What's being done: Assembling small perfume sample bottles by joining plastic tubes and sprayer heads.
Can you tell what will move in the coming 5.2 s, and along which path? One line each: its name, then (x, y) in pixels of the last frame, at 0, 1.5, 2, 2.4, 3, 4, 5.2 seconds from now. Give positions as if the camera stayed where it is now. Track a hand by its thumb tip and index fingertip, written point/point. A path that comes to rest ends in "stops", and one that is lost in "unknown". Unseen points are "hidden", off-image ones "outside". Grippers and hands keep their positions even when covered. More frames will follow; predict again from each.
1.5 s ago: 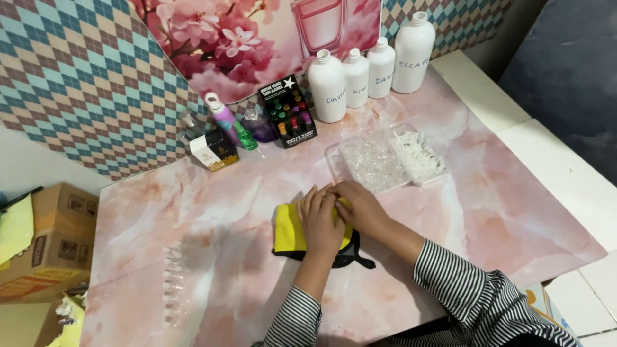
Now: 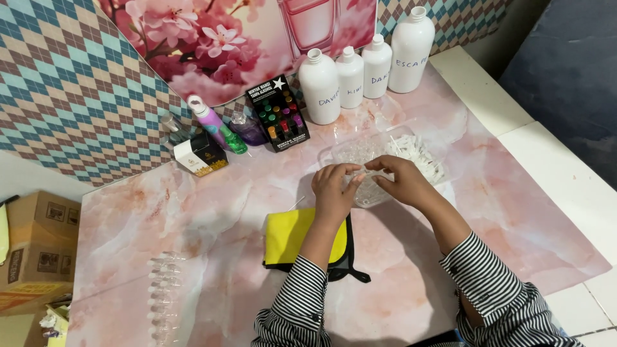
small clear sample vial: (365, 173) (303, 209) (264, 202) (270, 198) (280, 201) (275, 200) (275, 199)
left hand: (361, 177)/(359, 169) (300, 211)/(299, 204) (260, 204)/(258, 199) (267, 201)/(266, 195) (282, 202)/(279, 196) stops
right hand: (377, 179)/(368, 167) (315, 214)/(306, 208) (293, 218)/(291, 209) (297, 197)/(299, 175) (295, 188)/(304, 173) (294, 186)/(300, 181) (294, 182)/(302, 182)

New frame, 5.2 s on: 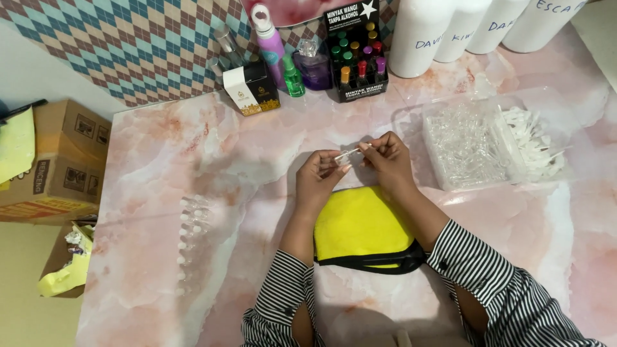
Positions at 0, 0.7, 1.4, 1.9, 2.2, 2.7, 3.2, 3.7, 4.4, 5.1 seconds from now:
thin white swab-like stick: (351, 152) (350, 152) (351, 153) (351, 152) (356, 156) (353, 154) (355, 154) (354, 153) (354, 156) (365, 151)
right hand: (362, 144)/(370, 146) (364, 144)/(373, 147) (362, 144)/(370, 147) (364, 143)/(373, 147) (367, 143)/(374, 148) (365, 142)/(375, 148) (366, 140)/(376, 145) (366, 141)/(377, 147) (364, 142)/(373, 148) (378, 134)/(384, 140)

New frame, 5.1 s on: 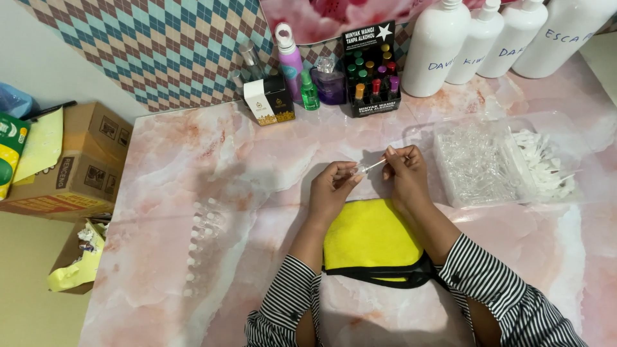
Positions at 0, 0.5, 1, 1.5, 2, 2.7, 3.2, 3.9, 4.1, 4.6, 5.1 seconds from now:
thin white swab-like stick: (376, 164) (367, 169) (367, 169) (364, 172) (375, 167) (372, 166) (363, 172) (367, 169) (367, 165) (367, 165) (373, 163)
left hand: (361, 176)/(356, 166) (351, 168)/(355, 181) (350, 166)/(354, 174) (347, 165)/(348, 187) (347, 164)/(354, 186) (347, 164)/(355, 183) (347, 164)/(350, 186) (350, 167)/(353, 182) (361, 173)/(355, 169) (361, 178)/(356, 170) (357, 175)/(353, 165)
right hand: (389, 148)/(395, 154) (376, 154)/(385, 159) (376, 155)/(385, 161) (371, 157)/(381, 162) (385, 149)/(392, 156) (382, 149)/(391, 156) (371, 158)/(383, 163) (374, 156)/(385, 162) (379, 151)/(390, 159) (379, 152)/(388, 158) (383, 149)/(393, 155)

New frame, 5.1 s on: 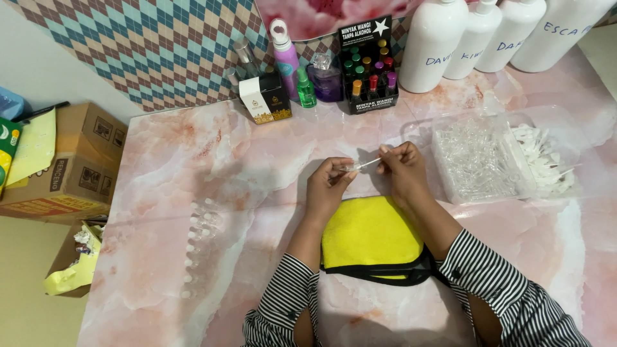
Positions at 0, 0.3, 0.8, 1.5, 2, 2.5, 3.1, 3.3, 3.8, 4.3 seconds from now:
right hand: (381, 147)/(391, 152) (376, 150)/(387, 148) (375, 151)/(383, 153) (373, 151)/(383, 157) (375, 149)/(387, 157) (370, 154)/(385, 159) (382, 147)/(393, 154) (380, 146)/(392, 153) (370, 155)/(381, 160) (371, 153)/(382, 161)

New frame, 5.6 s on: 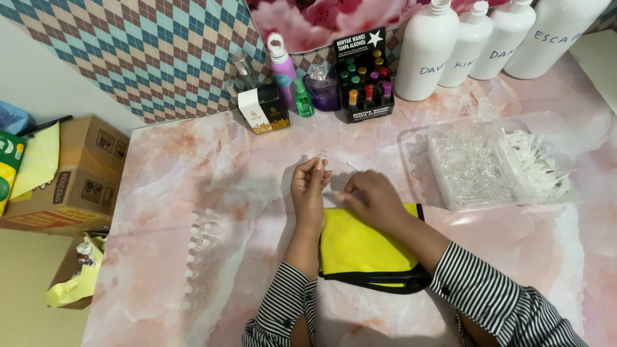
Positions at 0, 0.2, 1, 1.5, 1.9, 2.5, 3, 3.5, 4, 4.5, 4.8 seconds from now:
small clear sample vial: (322, 159) (319, 160) (346, 168) (338, 167) (339, 170) stops
yellow cloth with black trim: (371, 248) (371, 247) (375, 224) (371, 224) (374, 223) (373, 224) (372, 223) (375, 229) (373, 224) stops
left hand: (319, 163)/(318, 159) (318, 164)/(313, 160) (343, 173)/(346, 164) (338, 173)/(334, 171) (332, 169)/(336, 160) (343, 172)/(349, 168) (343, 169)/(352, 167) (334, 168)/(346, 161) (337, 168)/(348, 159) (343, 170)/(345, 172) (342, 168)/(349, 164)
right hand: (340, 199)/(346, 192) (329, 227)/(332, 212) (358, 174)/(356, 170) (345, 186)/(342, 185) (353, 179)/(352, 177) (352, 179)/(349, 179) (354, 177)/(354, 174) (347, 191)/(347, 188) (357, 177)/(356, 174) (355, 176)/(356, 172) (345, 184)/(353, 174)

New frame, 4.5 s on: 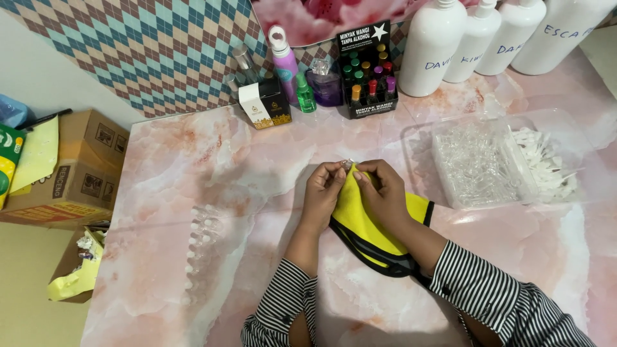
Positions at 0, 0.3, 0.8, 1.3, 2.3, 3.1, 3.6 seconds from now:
left hand: (345, 167)/(348, 169) (344, 165)/(352, 161) (347, 165)/(352, 162) (342, 163)/(349, 162) (351, 170)/(354, 165) (335, 163)/(342, 150) (350, 173)/(353, 164)
right hand: (357, 174)/(359, 169) (347, 182)/(356, 171) (349, 177)/(355, 168) (350, 181)/(357, 169) (365, 165)/(370, 168) (363, 171)/(365, 166) (357, 176)/(362, 168)

